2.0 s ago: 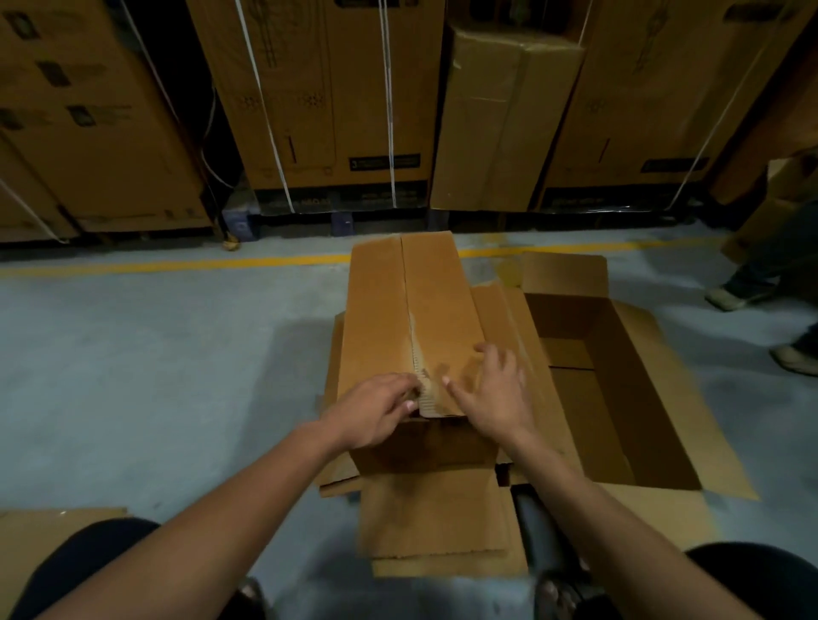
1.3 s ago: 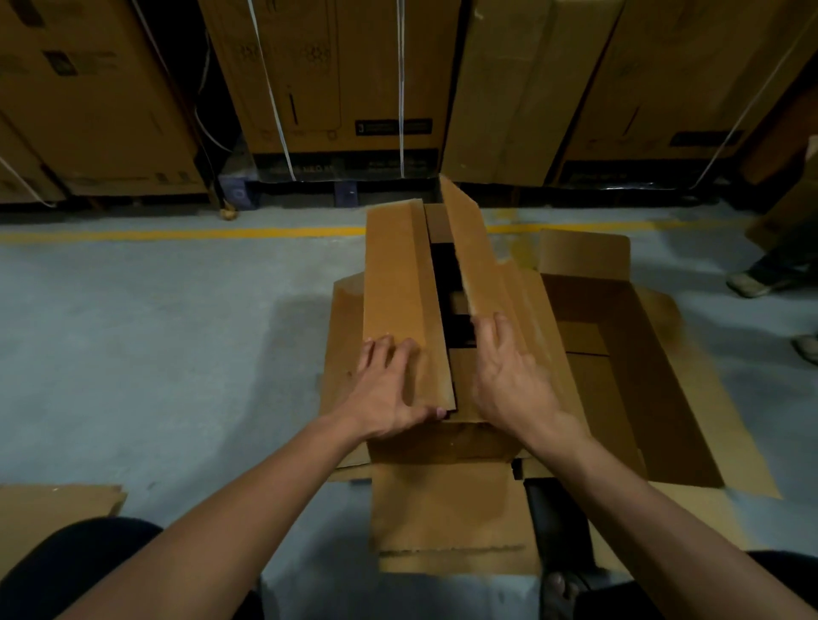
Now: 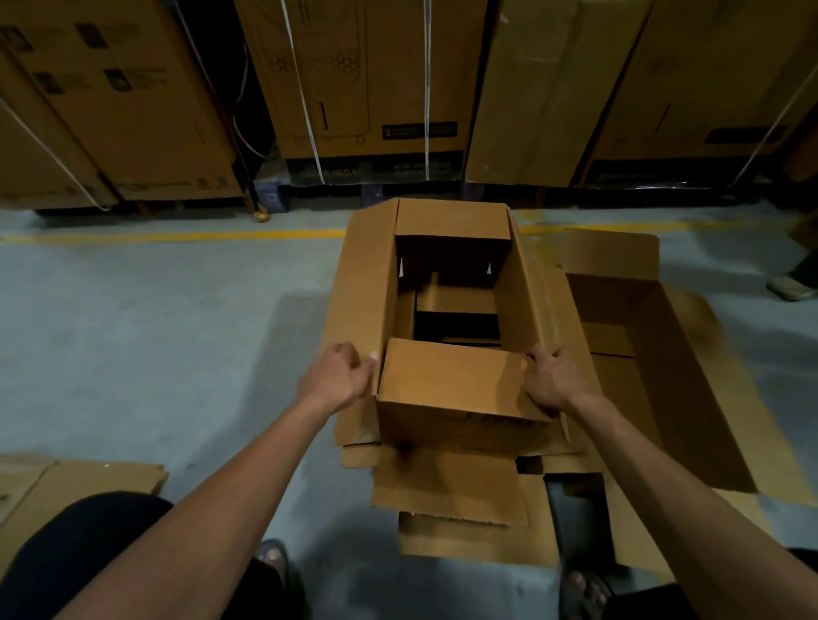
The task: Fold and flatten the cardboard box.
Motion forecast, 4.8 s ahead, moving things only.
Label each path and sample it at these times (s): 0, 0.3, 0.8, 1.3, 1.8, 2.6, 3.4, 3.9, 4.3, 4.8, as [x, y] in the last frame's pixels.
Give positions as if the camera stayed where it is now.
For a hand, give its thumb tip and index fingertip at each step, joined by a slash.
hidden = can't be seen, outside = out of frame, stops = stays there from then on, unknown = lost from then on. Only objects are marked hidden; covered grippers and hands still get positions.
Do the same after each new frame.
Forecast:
brown Crompton cardboard box: [450, 343] [456, 340] [455, 345] [459, 374] [454, 375] [455, 360] [456, 365] [454, 357] [453, 365] [442, 338]
left hand: [374, 352]/[355, 359] [357, 312]/[369, 337] [427, 428]/[429, 407] [431, 456]/[435, 453] [442, 337]/[434, 321] [460, 260]/[455, 216] [459, 260]/[464, 220] [376, 343]/[377, 292] [376, 400]/[363, 348] [365, 323]/[357, 279]
right hand: [521, 375]/[524, 358] [558, 311]/[542, 334] [476, 430]/[479, 416] [465, 410]/[477, 422] [512, 339]/[520, 293] [513, 318]/[522, 282] [514, 310]/[517, 272] [521, 358]/[536, 309] [530, 397]/[550, 350] [535, 358]/[530, 314]

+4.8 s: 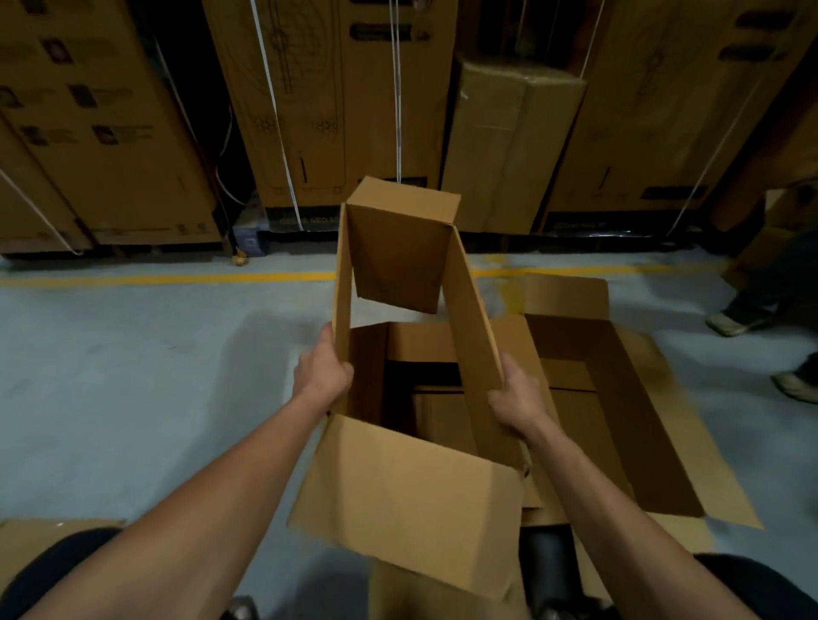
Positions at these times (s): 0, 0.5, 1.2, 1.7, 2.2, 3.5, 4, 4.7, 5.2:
brown Crompton cardboard box: [412, 377] [425, 282] [427, 243] [399, 241] [400, 245] [206, 203] outside outside outside
left hand: [340, 364]/[332, 323] [392, 166]/[415, 209] [352, 344]/[371, 373] [368, 354]/[370, 345] [338, 331]/[335, 322] [146, 319]/[137, 299] outside outside outside
right hand: [496, 394]/[491, 353] [459, 327]/[467, 291] [479, 257]/[489, 241] [459, 270]/[471, 247] [492, 269]/[478, 283] [290, 281]/[306, 257] outside/[5, 376] outside outside

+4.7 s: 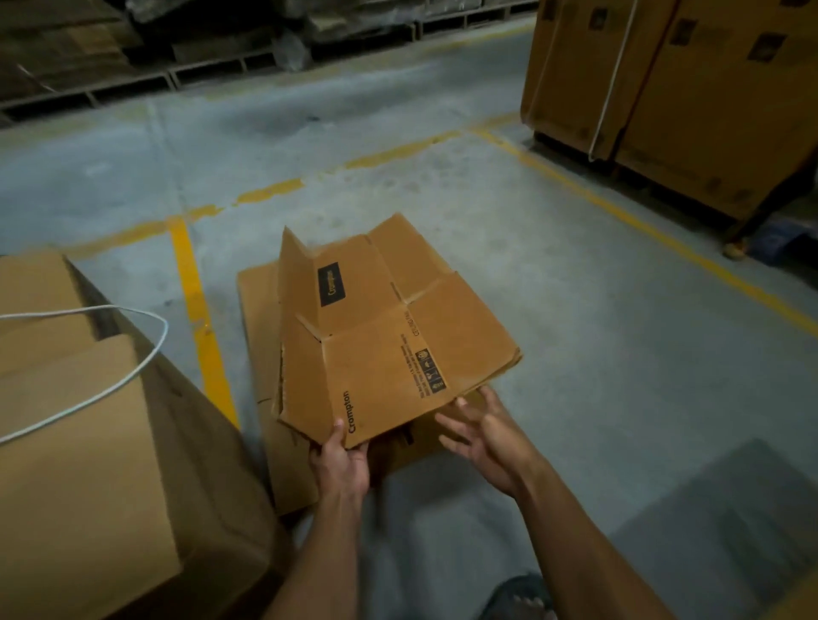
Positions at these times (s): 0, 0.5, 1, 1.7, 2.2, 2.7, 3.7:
brown Crompton cardboard box: [373, 326] [355, 308] [354, 350] [537, 443] stops
brown taped Crompton cardboard box: [799, 603] [799, 603] [799, 603] [799, 603] [799, 603] [799, 603] outside
left hand: [343, 422]/[335, 421] [327, 407]/[316, 402] [336, 449]/[336, 447] [408, 398]/[408, 391] outside outside outside/[727, 575]
right hand: [456, 407]/[476, 378] [428, 380]/[457, 357] [428, 422]/[444, 407] [451, 407]/[440, 402] outside outside outside

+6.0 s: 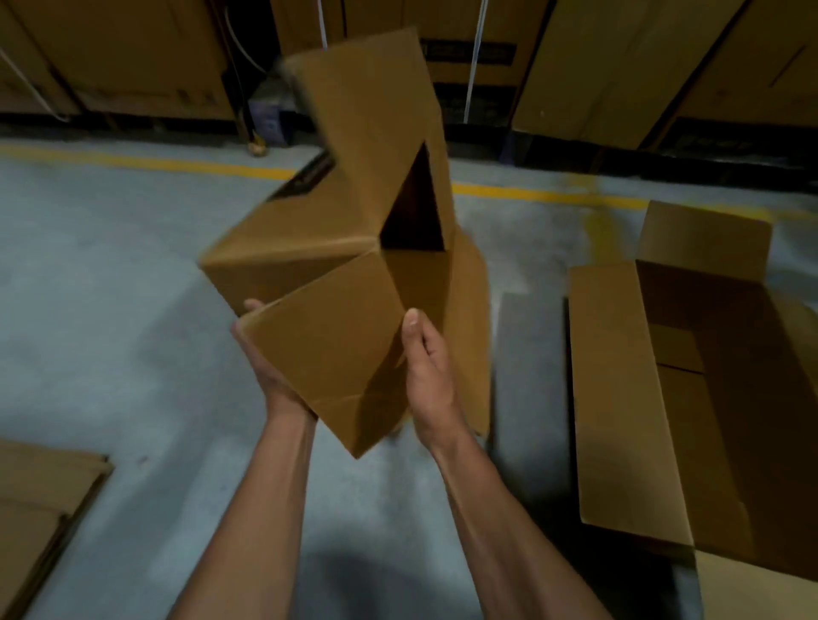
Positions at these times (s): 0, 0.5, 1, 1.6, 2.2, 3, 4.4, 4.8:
brown taped Crompton cardboard box: [371, 256] [401, 300] [397, 343] [395, 347] [404, 347] [395, 341] [391, 342] [390, 353]
left hand: [256, 319]/[292, 321] [440, 318]/[408, 287] [398, 456]/[414, 428] [390, 470]/[411, 429] [388, 429]/[407, 377] [316, 373]/[317, 330] [370, 340]/[355, 361] [383, 468]/[390, 447]

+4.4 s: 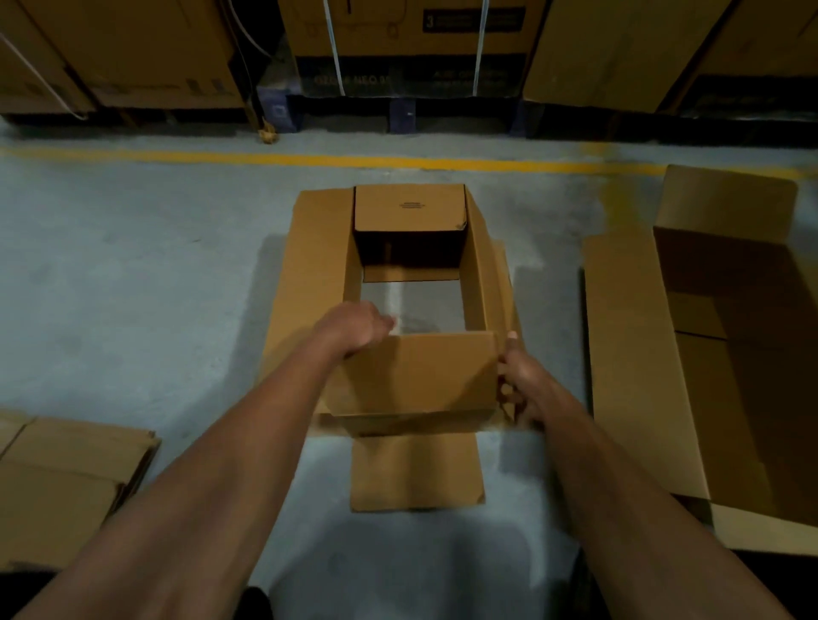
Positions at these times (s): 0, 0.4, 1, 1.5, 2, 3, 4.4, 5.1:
brown taped Crompton cardboard box: [409, 320] [408, 332] [404, 401] [402, 396] [408, 391] [397, 400] [420, 187] [437, 168]
left hand: [391, 316]/[377, 336] [408, 435]/[414, 417] [417, 395]/[413, 382] [413, 326]/[405, 289] [418, 276]/[430, 221] [315, 466]/[320, 389] [374, 170]/[389, 213] unknown
right hand: [510, 334]/[487, 365] [480, 349]/[487, 372] [459, 366]/[490, 321] [469, 358]/[491, 318] [477, 356]/[493, 318] [478, 433]/[503, 387] [531, 260]/[538, 266] unknown

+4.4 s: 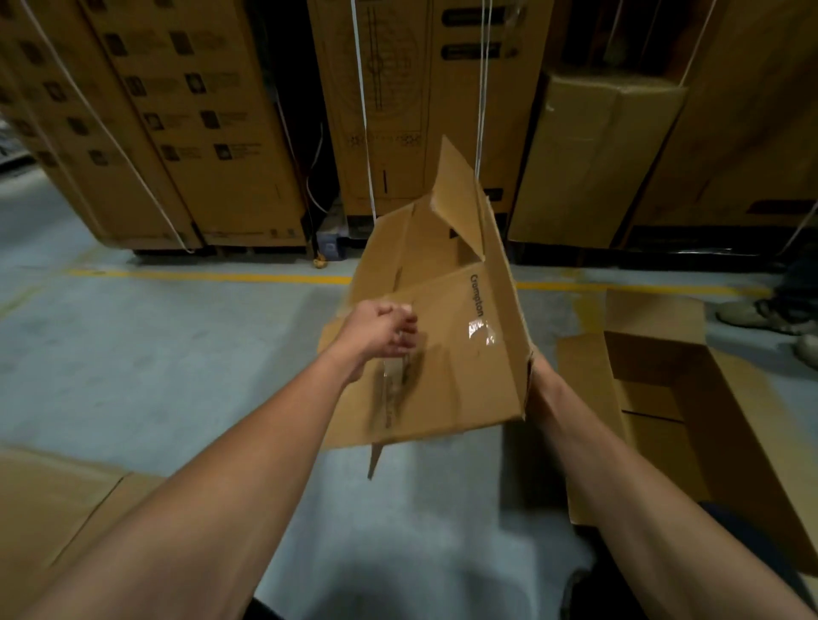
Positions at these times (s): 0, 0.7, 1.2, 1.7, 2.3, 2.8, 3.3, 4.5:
brown taped Crompton cardboard box: [428, 313] [436, 305] [441, 299] [429, 274] [359, 262] [128, 281] outside outside

